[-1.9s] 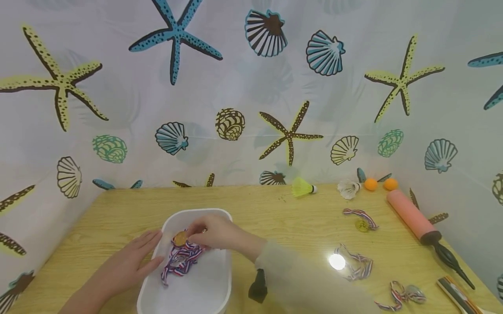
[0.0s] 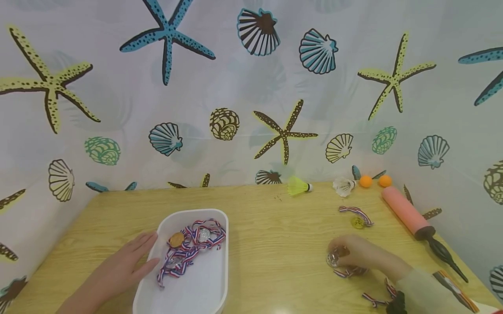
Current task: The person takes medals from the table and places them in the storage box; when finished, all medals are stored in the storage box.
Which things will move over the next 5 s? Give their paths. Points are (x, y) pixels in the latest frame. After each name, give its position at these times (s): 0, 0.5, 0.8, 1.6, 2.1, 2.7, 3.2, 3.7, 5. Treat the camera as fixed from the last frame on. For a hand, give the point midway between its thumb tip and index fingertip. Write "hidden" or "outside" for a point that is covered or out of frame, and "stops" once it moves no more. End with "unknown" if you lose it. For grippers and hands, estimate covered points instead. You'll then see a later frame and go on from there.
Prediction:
silver medal with striped ribbon: (333, 258) (337, 260) (335, 249) (346, 192) (343, 183) (324, 180) (307, 184) (278, 186) (205, 232)
right hand: (310, 247) (316, 245) (317, 233) (330, 193) (326, 182) (310, 181) (294, 178) (266, 178) (199, 218)

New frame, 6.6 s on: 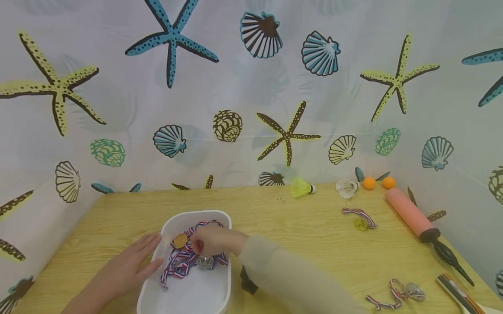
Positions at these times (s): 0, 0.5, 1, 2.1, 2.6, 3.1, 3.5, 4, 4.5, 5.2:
silver medal with striped ribbon: (412, 290) (412, 290) (412, 290) (412, 290) (412, 290) (412, 290) (416, 289) (420, 284) (414, 264) (394, 212)
right hand: (195, 243) (195, 243) (196, 236) (324, 224) (364, 259) (383, 273) (385, 276) (387, 276) (384, 252) (365, 204)

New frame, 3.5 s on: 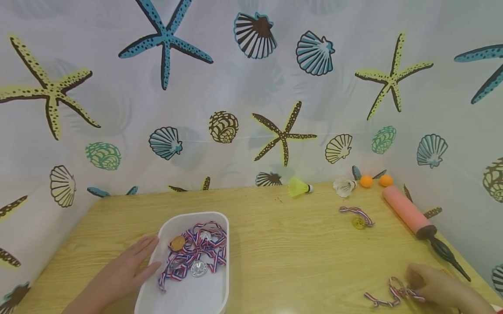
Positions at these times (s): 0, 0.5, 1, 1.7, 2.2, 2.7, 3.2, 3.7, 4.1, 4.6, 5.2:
silver medal with striped ribbon: (413, 287) (417, 282) (410, 262) (389, 211) (371, 198) (355, 200) (340, 197) (323, 195) (308, 191) (286, 195) (253, 195)
right hand: (382, 274) (384, 274) (381, 251) (362, 203) (346, 193) (329, 193) (316, 191) (299, 190) (288, 186) (269, 189) (240, 189)

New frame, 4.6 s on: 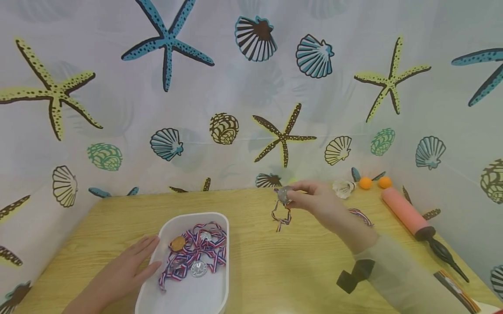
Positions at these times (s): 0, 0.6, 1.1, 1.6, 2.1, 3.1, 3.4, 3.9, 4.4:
silver medal with striped ribbon: (285, 195) (253, 195) (209, 216) (166, 265) (169, 300) (179, 300) (175, 300) (164, 301) (164, 300)
right hand: (269, 189) (240, 189) (202, 209) (165, 250) (167, 282) (176, 280) (176, 279) (170, 278) (197, 231)

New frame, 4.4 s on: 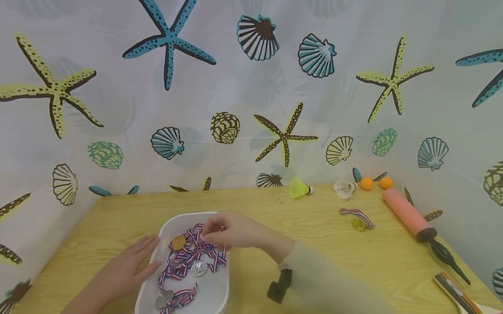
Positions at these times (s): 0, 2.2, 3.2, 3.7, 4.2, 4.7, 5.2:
gold medal with striped ribbon: (358, 225) hidden (364, 210) (370, 187) (353, 184) (335, 184) (314, 181)

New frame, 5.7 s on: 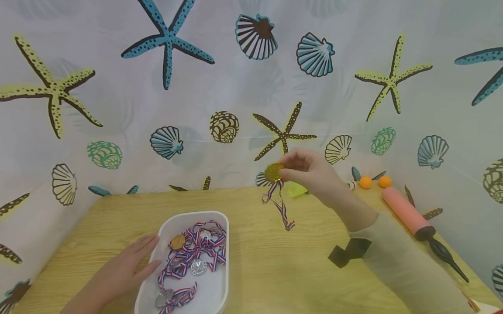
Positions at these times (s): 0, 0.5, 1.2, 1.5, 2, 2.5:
gold medal with striped ribbon: (274, 173) (212, 197) (193, 265) (199, 276) (197, 292) (196, 297)
right hand: (263, 169) (211, 190) (192, 250) (194, 258) (191, 271) (189, 275)

